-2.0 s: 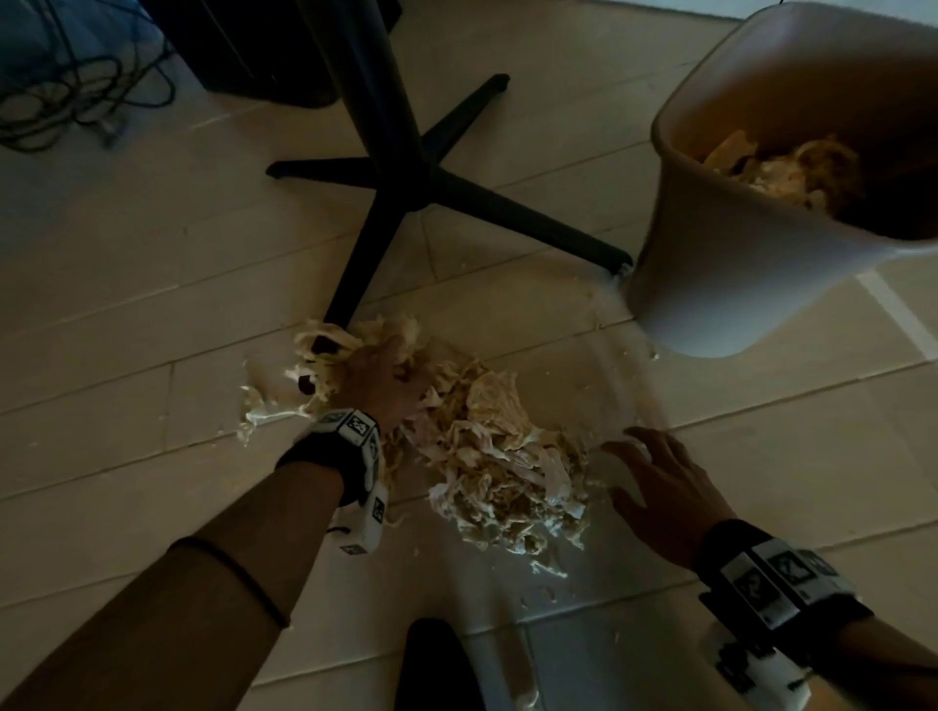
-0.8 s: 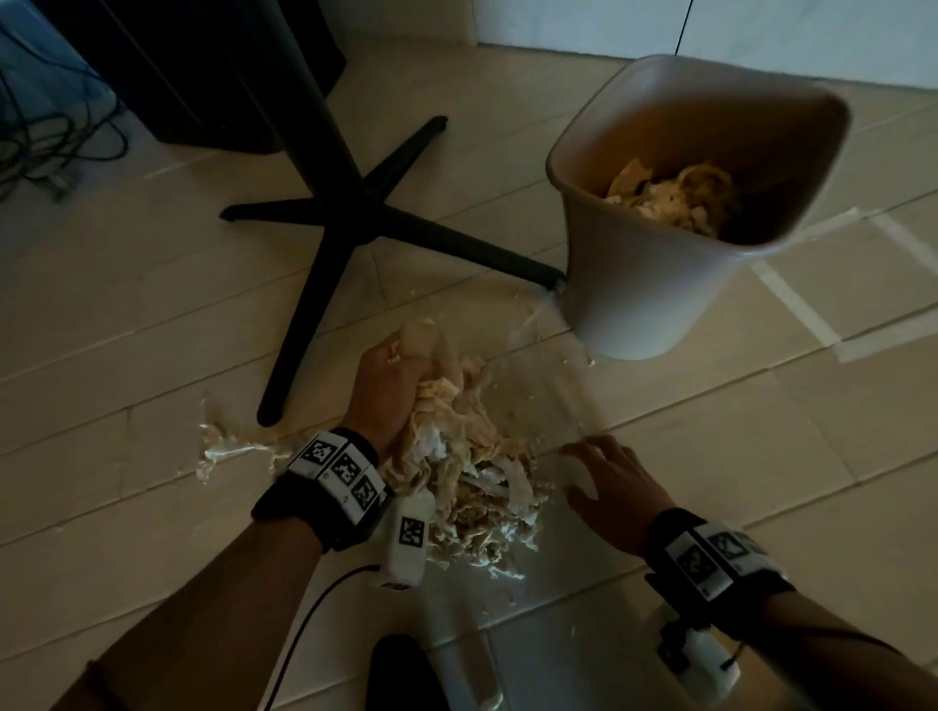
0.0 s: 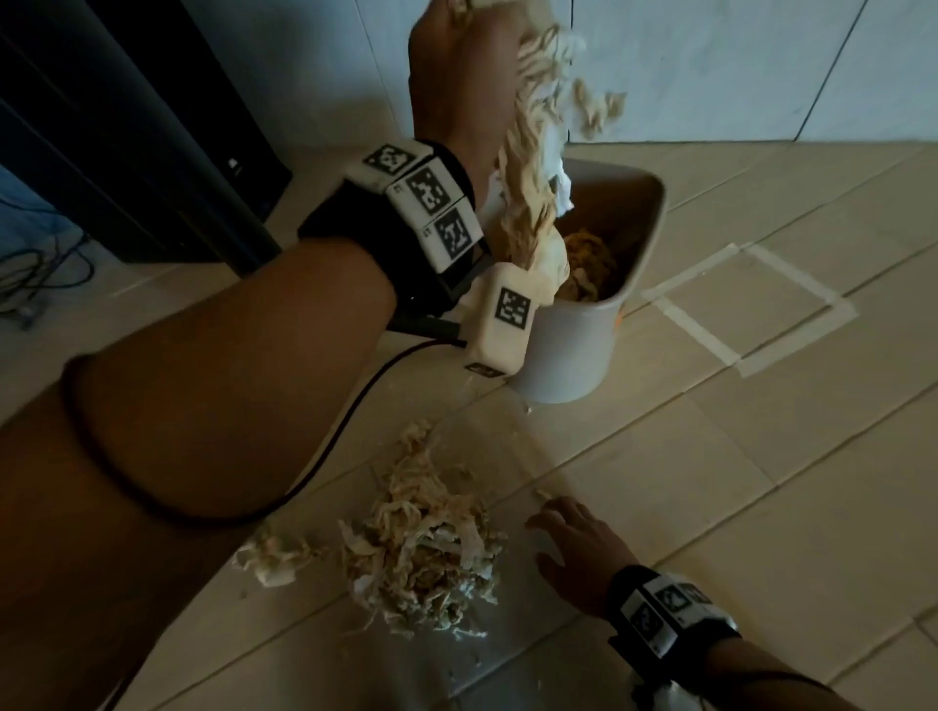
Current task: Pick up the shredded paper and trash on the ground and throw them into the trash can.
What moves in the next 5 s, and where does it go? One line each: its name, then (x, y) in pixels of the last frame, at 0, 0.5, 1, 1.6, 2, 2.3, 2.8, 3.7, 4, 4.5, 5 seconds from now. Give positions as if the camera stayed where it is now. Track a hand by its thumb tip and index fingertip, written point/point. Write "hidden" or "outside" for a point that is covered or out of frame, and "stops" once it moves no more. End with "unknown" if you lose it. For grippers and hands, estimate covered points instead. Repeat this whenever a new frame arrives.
bunch of shredded paper with cardboard piece: (535, 125) (590, 261) (526, 270) stops
wad of shredded paper: (418, 491) (418, 491) (418, 491) (438, 502) (444, 504) (457, 493) (484, 484) (487, 425) (479, 413) (503, 424) (473, 396)
left hand: (514, 51)/(484, 60) (589, 280)/(566, 265) (433, 296)/(432, 274) (436, 541)/(438, 443) (441, 505)/(441, 485) (466, 506)/(466, 487) (499, 491)/(486, 441) (400, 454)/(376, 423) (380, 423)/(387, 420) (394, 403)/(391, 381) (423, 493)/(412, 473)
right hand: (533, 549)/(523, 518) (547, 560)/(532, 523) (526, 538)/(514, 505) (464, 561)/(453, 497) (448, 537)/(462, 456) (451, 549)/(432, 505) (465, 466)/(448, 463) (478, 429)/(464, 435) (467, 417)/(473, 427) (505, 452)/(505, 443) (467, 406)/(461, 400)

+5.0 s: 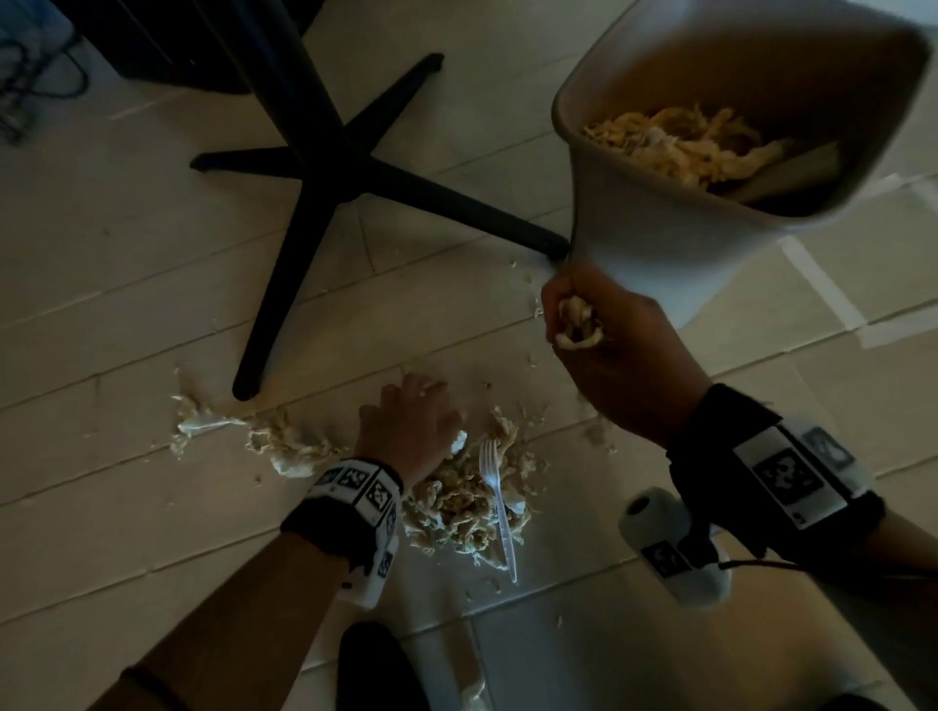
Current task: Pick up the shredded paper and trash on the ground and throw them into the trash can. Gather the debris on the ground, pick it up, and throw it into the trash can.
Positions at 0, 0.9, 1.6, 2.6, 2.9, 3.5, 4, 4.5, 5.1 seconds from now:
wad of shredded paper: (577, 323) (731, 84) (783, 101) hidden hidden hidden hidden hidden hidden
clump of shredded paper with white plastic fork: (466, 506) (492, 504) (554, 329) (703, 124) stops
bunch of loose paper scraps: (281, 446) (281, 446) (281, 446) (281, 446) (281, 446) (281, 446) (281, 446) (297, 454) (382, 480)
left hand: (461, 412)/(448, 387) (523, 503)/(503, 465) (579, 314)/(603, 301) (862, 31)/(748, 94) (732, 1)/(724, 46) (295, 318)/(298, 300) (202, 369)/(164, 348) (272, 420)/(246, 413) (376, 331)/(349, 303)
right hand: (559, 331)/(555, 323) (703, 121)/(717, 25) (798, 197)/(796, 135) (651, 420)/(622, 403) (609, 418)/(592, 385) (525, 390)/(514, 350) (499, 348)/(490, 313) (491, 317)/(489, 279) (493, 368)/(485, 335)

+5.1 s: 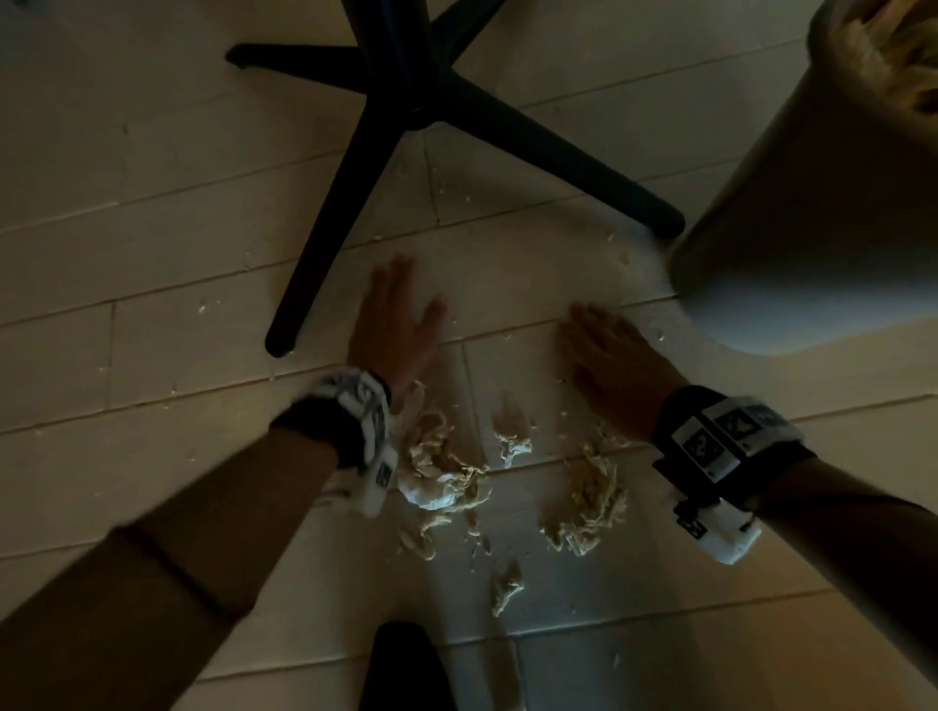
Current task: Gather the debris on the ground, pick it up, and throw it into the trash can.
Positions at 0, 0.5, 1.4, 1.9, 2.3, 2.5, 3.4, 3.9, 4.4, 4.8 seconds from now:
bunch of loose paper scraps: (437, 472) (437, 472) (437, 472) (437, 472) (437, 472) (437, 472) (437, 472) (493, 528) (609, 622) (609, 622)
left hand: (440, 299)/(409, 260) (459, 185)/(411, 161) (655, 329)/(654, 265) (619, 539)/(641, 454) (455, 287)/(425, 242) (433, 284)/(401, 249) (475, 357)/(443, 313) (614, 545)/(593, 462) (478, 458)/(441, 401) (544, 490)/(519, 418)
right hand: (573, 363)/(565, 321) (634, 403)/(625, 358) (728, 434)/(744, 382) (641, 536)/(638, 473) (733, 483)/(757, 425) (754, 470)/(788, 417) (715, 457)/(740, 404) (623, 500)/(612, 463) (645, 435)/(650, 379) (629, 500)/(607, 445)

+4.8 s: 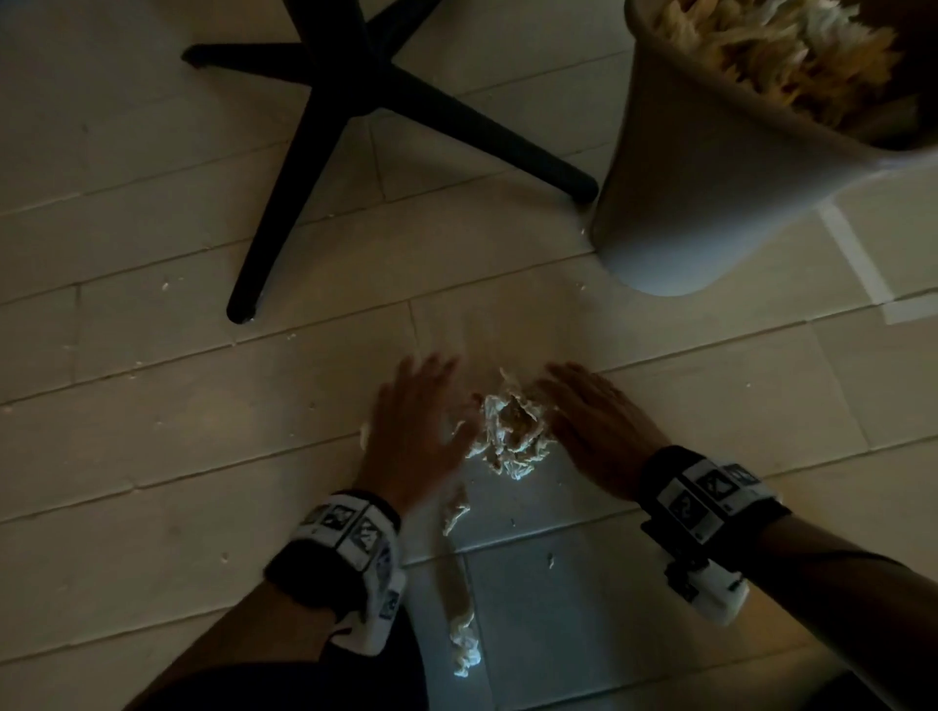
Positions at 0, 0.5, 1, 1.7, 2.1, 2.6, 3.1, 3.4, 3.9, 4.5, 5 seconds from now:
bunch of loose paper scraps: (506, 430) (506, 430) (506, 454) (504, 451) (494, 456) (495, 439) (513, 434) (520, 443) (530, 444) (531, 471) (567, 360)
left hand: (479, 413)/(458, 357) (474, 546)/(441, 443) (484, 592)/(492, 455) (495, 539)/(487, 408) (455, 560)/(480, 422) (436, 495)/(411, 377) (513, 486)/(503, 368) (520, 546)/(525, 390) (529, 492)/(540, 374) (517, 496)/(536, 463) (579, 367)/(568, 353)
right hand: (547, 411)/(537, 378) (534, 458)/(526, 409) (540, 491)/(533, 416) (516, 565)/(527, 433) (515, 568)/(530, 439) (527, 500)/(545, 382) (531, 451)/(522, 394) (555, 438)/(517, 403) (557, 421)/(532, 395) (595, 423)/(576, 406) (603, 466)/(580, 446)

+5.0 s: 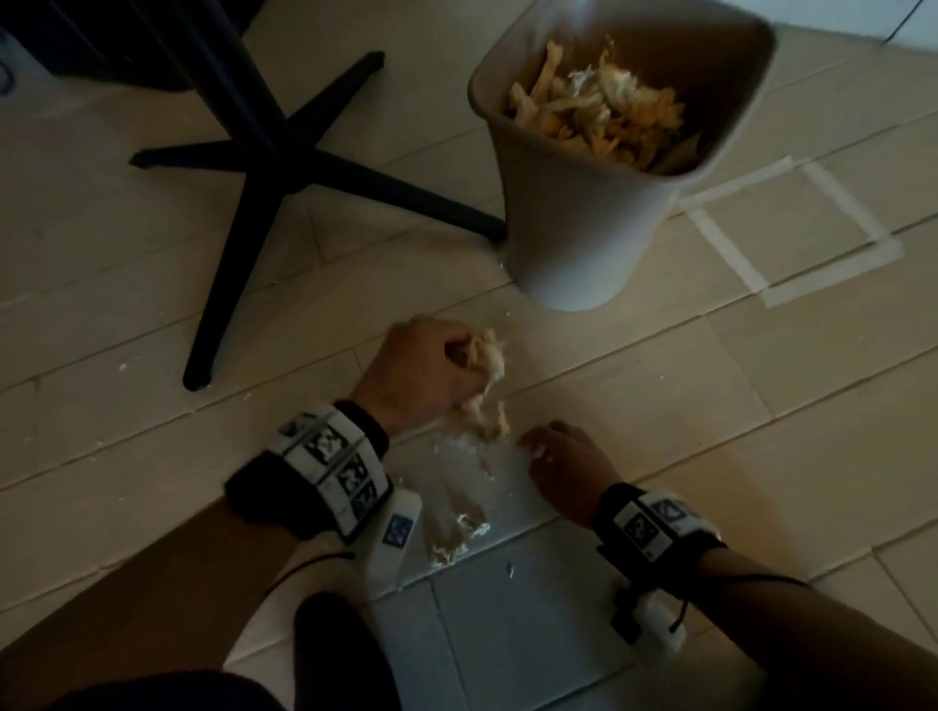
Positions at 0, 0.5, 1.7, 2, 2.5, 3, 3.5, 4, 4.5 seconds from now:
bunch of loose paper scraps: (481, 374) outside (591, 105) stops
small pinch of paper shreds: (460, 540) (460, 540) (460, 540) (460, 509) (467, 506) (469, 488) (471, 501) (472, 511) (481, 513)
left hand: (490, 378)/(481, 368) outside (383, 520)/(381, 495) (436, 479)/(453, 467) (455, 550)/(445, 487) (450, 436)/(465, 402) (438, 502)/(471, 457) (444, 521)/(477, 481) (478, 538)/(479, 480)
right hand: (542, 468)/(521, 454) (542, 531)/(519, 502) (485, 505)/(479, 476) (499, 470)/(483, 453) (511, 469)/(498, 447) (530, 417)/(527, 382) (529, 484)/(514, 445) (520, 513)/(504, 484) (530, 482)/(517, 454)

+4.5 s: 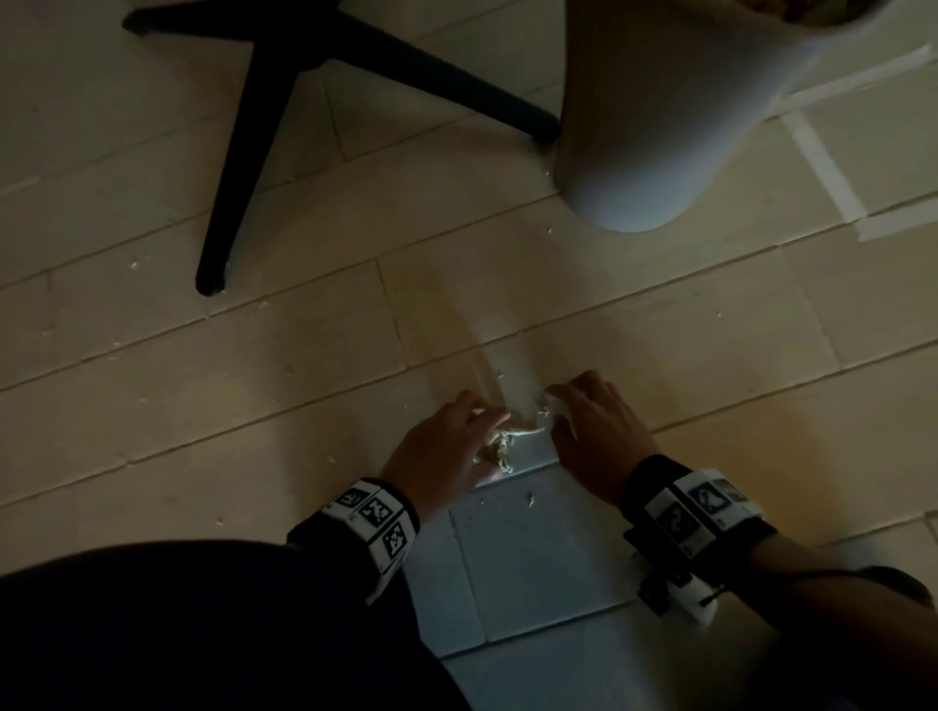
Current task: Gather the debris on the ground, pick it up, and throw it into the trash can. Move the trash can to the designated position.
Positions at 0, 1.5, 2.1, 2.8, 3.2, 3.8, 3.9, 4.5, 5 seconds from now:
beige plastic trash can: (671, 85) (671, 85) (671, 85) (671, 85) (671, 85) (671, 85) (671, 85) (671, 85) (691, 24)
small pinch of paper shreds: (504, 444) (508, 444) (486, 392) outside hidden hidden hidden hidden hidden
left hand: (500, 468)/(505, 410) (489, 476)/(521, 451) (494, 397)/(504, 394) outside outside (517, 100)/(530, 26) (484, 182)/(485, 110) (447, 412)/(444, 393) (436, 421)/(436, 418)
right hand: (560, 418)/(548, 387) (587, 386)/(568, 376) (597, 396)/(573, 384) (609, 421)/(587, 407) (617, 379)/(594, 363) outside outside outside (810, 6)/outside

